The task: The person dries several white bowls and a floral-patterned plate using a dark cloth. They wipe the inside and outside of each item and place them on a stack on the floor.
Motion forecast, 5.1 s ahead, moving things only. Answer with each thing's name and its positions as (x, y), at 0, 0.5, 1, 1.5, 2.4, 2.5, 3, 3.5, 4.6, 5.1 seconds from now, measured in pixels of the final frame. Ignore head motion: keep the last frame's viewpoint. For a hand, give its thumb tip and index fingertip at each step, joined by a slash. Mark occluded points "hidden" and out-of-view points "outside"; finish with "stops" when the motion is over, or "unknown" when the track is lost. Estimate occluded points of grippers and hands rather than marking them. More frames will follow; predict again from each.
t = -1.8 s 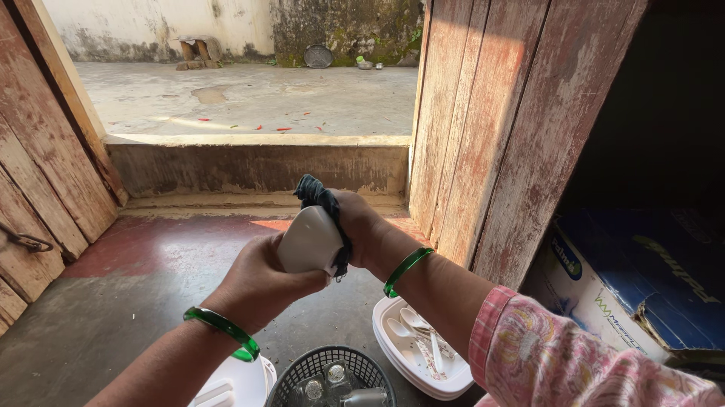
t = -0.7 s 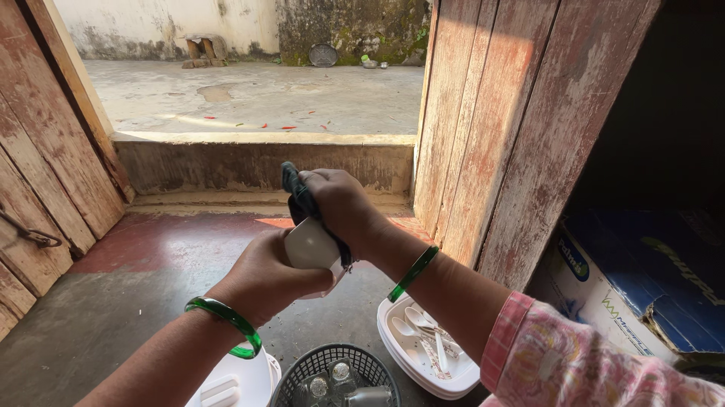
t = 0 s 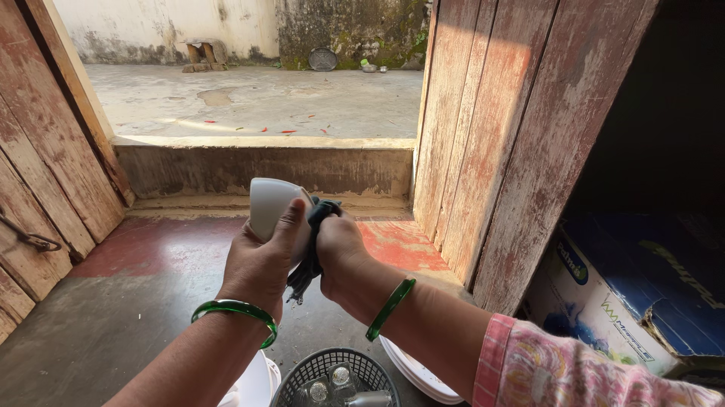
small white bowl: (279, 213) (286, 221) (299, 227) (308, 235) (267, 238) (268, 243) (270, 240) (285, 264) (300, 229) (310, 217)
dark cloth: (314, 240) (320, 222) (329, 215) (335, 208) (291, 223) (286, 228) (258, 247) (271, 276) (268, 274) (276, 269)
left hand: (295, 206)/(294, 209) (283, 197)/(293, 211) (298, 202)/(310, 213) (304, 206)/(317, 217) (238, 197)/(270, 219) (244, 189)/(288, 214) (251, 188)/(279, 209) (278, 211)/(305, 227) (273, 193)/(302, 214) (272, 193)/(300, 204)
right hand: (328, 212)/(307, 217) (325, 197)/(310, 185) (336, 193)/(322, 177) (339, 190)/(323, 186) (289, 189)/(270, 198) (287, 192)/(270, 200) (265, 270)/(253, 253) (271, 285)/(265, 257) (269, 237)/(277, 227) (286, 206)/(287, 210)

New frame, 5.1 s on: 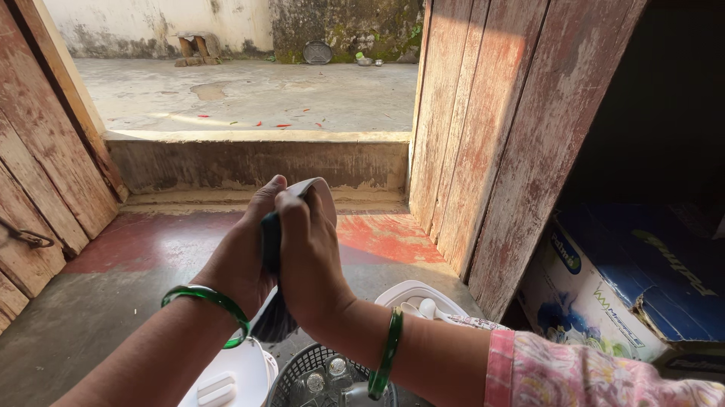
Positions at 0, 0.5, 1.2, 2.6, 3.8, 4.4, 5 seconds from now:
small white bowl: (306, 209) (280, 220) (291, 263) (304, 264) (290, 222) (284, 213) (279, 251)
dark cloth: (272, 260) (320, 243) (293, 189) (324, 265) (318, 251) (321, 240) (294, 211)
left hand: (267, 186)/(296, 197) (240, 183)/(275, 207) (292, 209)/(307, 210) (319, 293)/(313, 280) (312, 210)/(321, 218) (242, 196)/(264, 210) (264, 182)/(315, 211)
right hand: (281, 198)/(282, 202) (309, 159)/(291, 185) (287, 196)/(290, 192) (284, 211)/(301, 237) (325, 174)/(306, 194) (327, 163)/(310, 174) (287, 198)/(301, 189)

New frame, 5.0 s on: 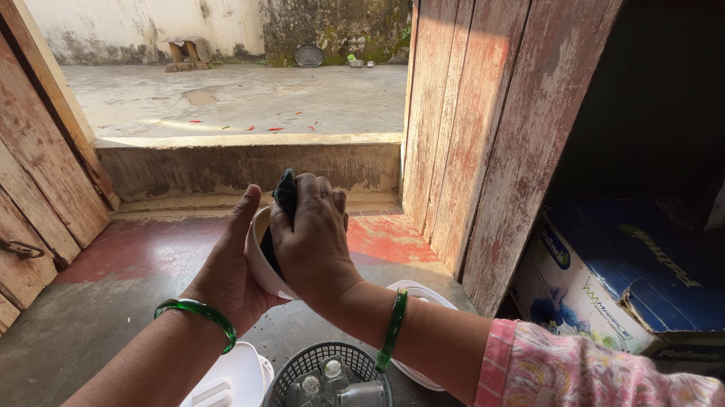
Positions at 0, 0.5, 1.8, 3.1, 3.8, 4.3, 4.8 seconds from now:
small white bowl: (267, 254) (245, 268) (208, 282) (131, 307) outside outside outside
dark cloth: (281, 215) (238, 269) (275, 266) (226, 353) outside outside outside
left hand: (250, 186)/(303, 214) (237, 210)/(272, 233) (188, 231)/(223, 250) (138, 266)/(163, 269) (39, 390)/(54, 384) outside outside
right hand: (273, 202)/(288, 193) (276, 331)/(247, 293) (244, 226)/(242, 232) (227, 304)/(220, 300) (47, 394)/(55, 388) outside outside

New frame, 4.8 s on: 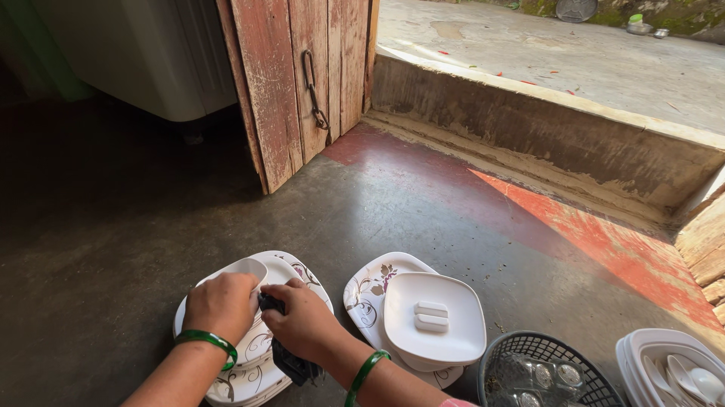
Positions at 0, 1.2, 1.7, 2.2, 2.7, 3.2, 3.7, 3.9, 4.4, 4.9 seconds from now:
small white bowl: (236, 283) (243, 290) (246, 300) (261, 305) hidden hidden hidden hidden hidden hidden
dark cloth: (289, 350) (299, 353) (319, 353) (408, 351) (530, 353) outside outside outside outside (610, 355)
left hand: (255, 291)/(252, 293) (268, 310)/(261, 311) (286, 306)/(290, 289) (366, 307)/(369, 296) (482, 293)/(472, 288) (663, 292)/(646, 296) outside outside outside (577, 319)/(567, 306)
right hand: (266, 316)/(264, 291) (283, 319)/(276, 305) (299, 313)/(295, 291) (392, 309)/(385, 294) (520, 303)/(509, 288) outside/(712, 291) outside outside outside (613, 321)/(598, 315)

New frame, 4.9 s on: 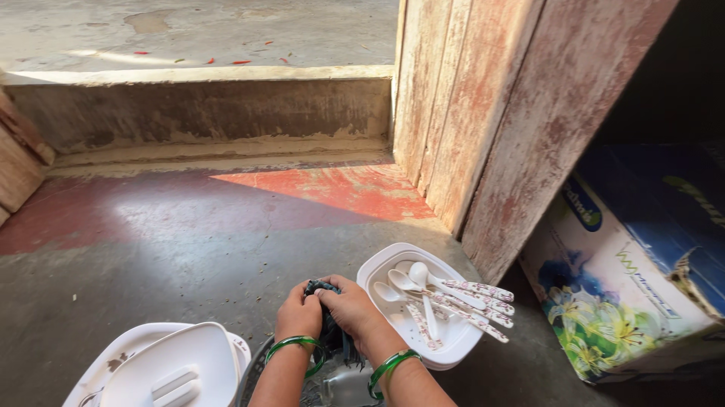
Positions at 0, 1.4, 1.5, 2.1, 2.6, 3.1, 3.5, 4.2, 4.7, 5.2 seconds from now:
dark cloth: (330, 322) (222, 362) (224, 357) (214, 364) (264, 298) (311, 292) (311, 291) (223, 329) (217, 357) (211, 363)
white lidded serving dish: (173, 379) (184, 391) (186, 388) (188, 368) (234, 297) (286, 287) (289, 291) (313, 290) stops
floral-patterned plate: (122, 367) (122, 367) (122, 367) (122, 367) (122, 367) (122, 367) (122, 367) (122, 367) (165, 389) (149, 381)
left hand: (312, 296)/(309, 283) outside outside (139, 393)/(126, 406) (191, 313)/(179, 327) (248, 297)/(240, 299) (254, 307)/(248, 309) (157, 357)/(158, 358) outside outside
right hand: (318, 290)/(313, 288) (213, 356)/(234, 324) (216, 353)/(238, 318) (214, 344)/(237, 319) (266, 275)/(267, 276) (315, 274)/(316, 272) (316, 274)/(317, 273) (228, 308)/(232, 301) (217, 367)/(233, 339) (218, 356)/(228, 331)

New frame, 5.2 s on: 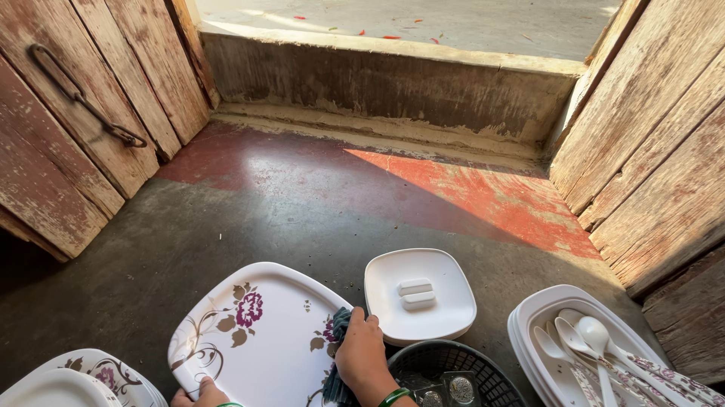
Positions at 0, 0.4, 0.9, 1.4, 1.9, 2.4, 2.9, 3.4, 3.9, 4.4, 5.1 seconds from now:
dark cloth: (338, 350) (403, 299) (350, 376) (436, 312) (424, 273) (431, 261) (396, 365) (451, 244) (487, 235) (425, 307) (450, 241)
floral-patterned plate: (270, 343) (298, 317) (410, 308) (395, 319) (402, 344) (461, 354) (415, 323) (425, 331) (432, 306) (417, 339) (427, 337)
left hand: (204, 369)/(184, 383) (220, 344)/(217, 348) (308, 311)/(315, 308) (299, 317)/(308, 304) (287, 330)/(306, 316) (384, 273)/(361, 243) (381, 262)/(387, 230) (393, 286)/(424, 233) (403, 290)/(441, 226) (396, 303)/(399, 271) (427, 279)/(451, 241)
right hand: (346, 346)/(357, 321) (399, 258)/(419, 242) outside/(355, 386) (459, 352)/(451, 293) (427, 319)/(430, 253) (451, 193)/(455, 123) (392, 267)/(395, 215) (478, 164)/(505, 142) (514, 201)/(501, 186) (424, 242)/(427, 202) (475, 173)/(482, 132)

